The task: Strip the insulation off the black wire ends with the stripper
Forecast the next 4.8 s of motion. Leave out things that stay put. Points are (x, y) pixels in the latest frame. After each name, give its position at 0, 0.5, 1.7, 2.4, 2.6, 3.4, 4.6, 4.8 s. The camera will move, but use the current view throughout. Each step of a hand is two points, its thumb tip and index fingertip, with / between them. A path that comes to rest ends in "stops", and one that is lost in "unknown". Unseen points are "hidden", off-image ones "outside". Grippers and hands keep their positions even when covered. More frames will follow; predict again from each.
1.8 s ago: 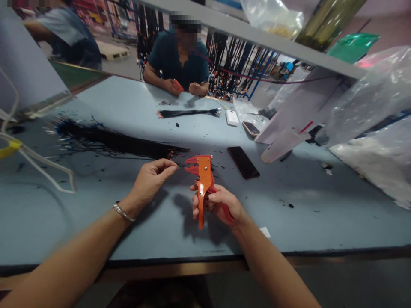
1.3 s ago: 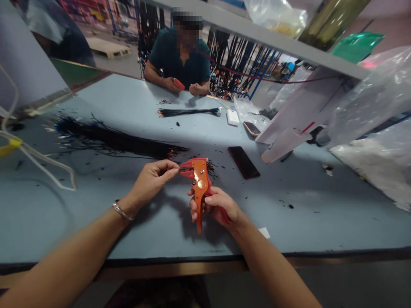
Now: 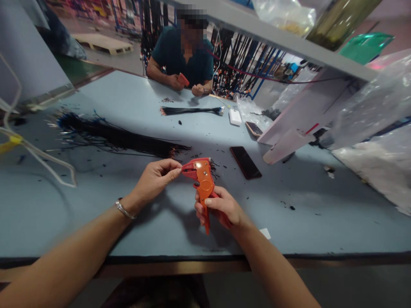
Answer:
orange and red wire stripper: (205, 184) (203, 184) (202, 185) (211, 177) (220, 172) (194, 184) (192, 185) (191, 186)
right hand: (204, 202)/(199, 199) (201, 203)/(198, 199) (195, 202)/(197, 204) (209, 188)/(206, 189) (217, 185)/(210, 181) (203, 196)/(201, 178) (203, 198)/(199, 180) (202, 200)/(197, 182)

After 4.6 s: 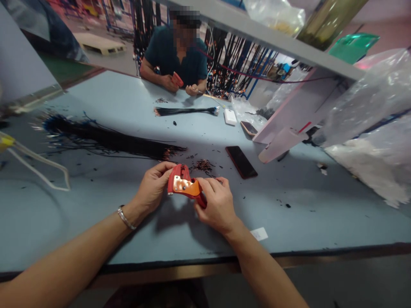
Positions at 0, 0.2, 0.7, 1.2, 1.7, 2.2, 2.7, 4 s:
orange and red wire stripper: (187, 187) (187, 188) (202, 181) (199, 182) (199, 183) (188, 184) (186, 184) (189, 179)
single black wire: (171, 169) (171, 169) (178, 173) (181, 178) (182, 179) hidden hidden (173, 177)
left hand: (180, 169)/(179, 170) (178, 167)/(176, 169) (178, 175)/(177, 179) (180, 180)/(179, 187) (182, 182)/(179, 188) (189, 183)/(184, 186) (190, 185)/(187, 185) (195, 178)/(190, 181)
right hand: (199, 200)/(194, 181) (198, 202)/(193, 183) (205, 192)/(192, 187) (198, 198)/(189, 190) (194, 201)/(192, 196) (194, 201)/(193, 181) (197, 200)/(195, 179) (196, 194)/(196, 185)

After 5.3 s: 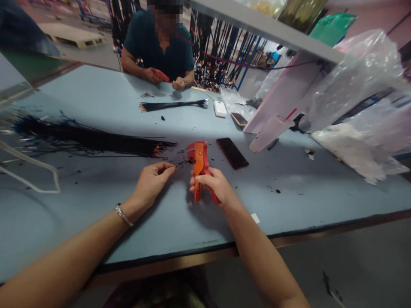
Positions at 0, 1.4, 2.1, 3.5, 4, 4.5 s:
orange and red wire stripper: (201, 166) (189, 178) (212, 161) (198, 170) (209, 164) (208, 165)
single black wire: (174, 166) (162, 161) (159, 160) (172, 171) (183, 182) (186, 185)
left hand: (179, 168)/(177, 173) (164, 163)/(165, 167) (161, 161)/(163, 166) (172, 174)/(174, 174) (181, 184)/(183, 183) (184, 188)/(187, 187)
right hand: (196, 178)/(193, 176) (184, 198)/(181, 187) (200, 180)/(197, 166) (187, 192)/(187, 181) (190, 184)/(194, 172) (190, 185)/(193, 175)

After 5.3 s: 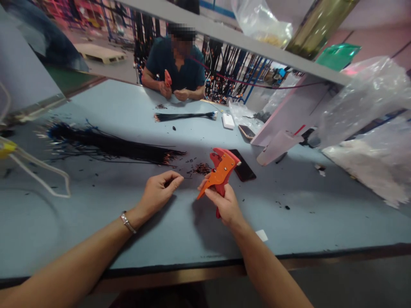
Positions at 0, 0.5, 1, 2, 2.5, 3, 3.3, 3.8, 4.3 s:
orange and red wire stripper: (220, 174) (203, 183) (201, 187) (199, 188) stops
single black wire: (182, 177) (171, 166) (174, 170) (177, 173) stops
left hand: (183, 179)/(182, 184) (171, 169)/(173, 171) (175, 171)/(176, 173) (179, 175)/(179, 179) (179, 176)/(179, 178) (179, 177)/(180, 179) (179, 176)/(179, 179) (179, 176)/(179, 179) (179, 175)/(181, 176)
right hand: (205, 190)/(207, 180) (201, 203)/(193, 192) (201, 209)/(191, 198) (197, 212)/(190, 204) (196, 209)/(193, 204) (196, 208)/(193, 207) (195, 207)/(195, 209) (196, 205)/(195, 210) (191, 204)/(194, 210)

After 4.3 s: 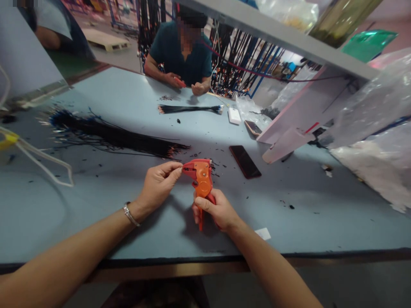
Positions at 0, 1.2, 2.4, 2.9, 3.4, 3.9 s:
orange and red wire stripper: (203, 184) (201, 180) (197, 185) (193, 188) (196, 186) (194, 182)
left hand: (183, 169)/(185, 171) (182, 164)/(183, 165) (190, 177)/(187, 182) (192, 183)/(192, 182) (198, 186)/(197, 185) (196, 184)/(191, 190)
right hand: (195, 200)/(197, 205) (191, 193)/(193, 200) (200, 199)/(197, 187) (202, 198)/(200, 182) (204, 193)/(203, 183) (205, 191)/(205, 186)

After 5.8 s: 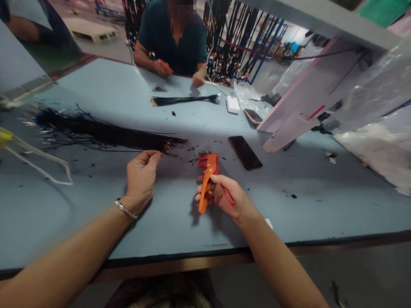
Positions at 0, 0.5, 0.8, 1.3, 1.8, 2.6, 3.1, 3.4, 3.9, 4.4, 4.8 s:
orange and red wire stripper: (209, 175) (195, 171) (180, 170) (193, 173) (196, 191) (222, 170) (219, 185) (213, 168) (204, 171) (210, 170) (198, 169)
right hand: (209, 178)/(201, 182) (198, 178)/(187, 181) (183, 173)/(174, 179) (195, 181)/(187, 182) (201, 203)/(196, 199) (225, 185)/(230, 181) (226, 199)/(229, 180) (218, 184)/(223, 173) (210, 184)/(210, 168) (218, 184)/(219, 170) (198, 196)/(188, 177)

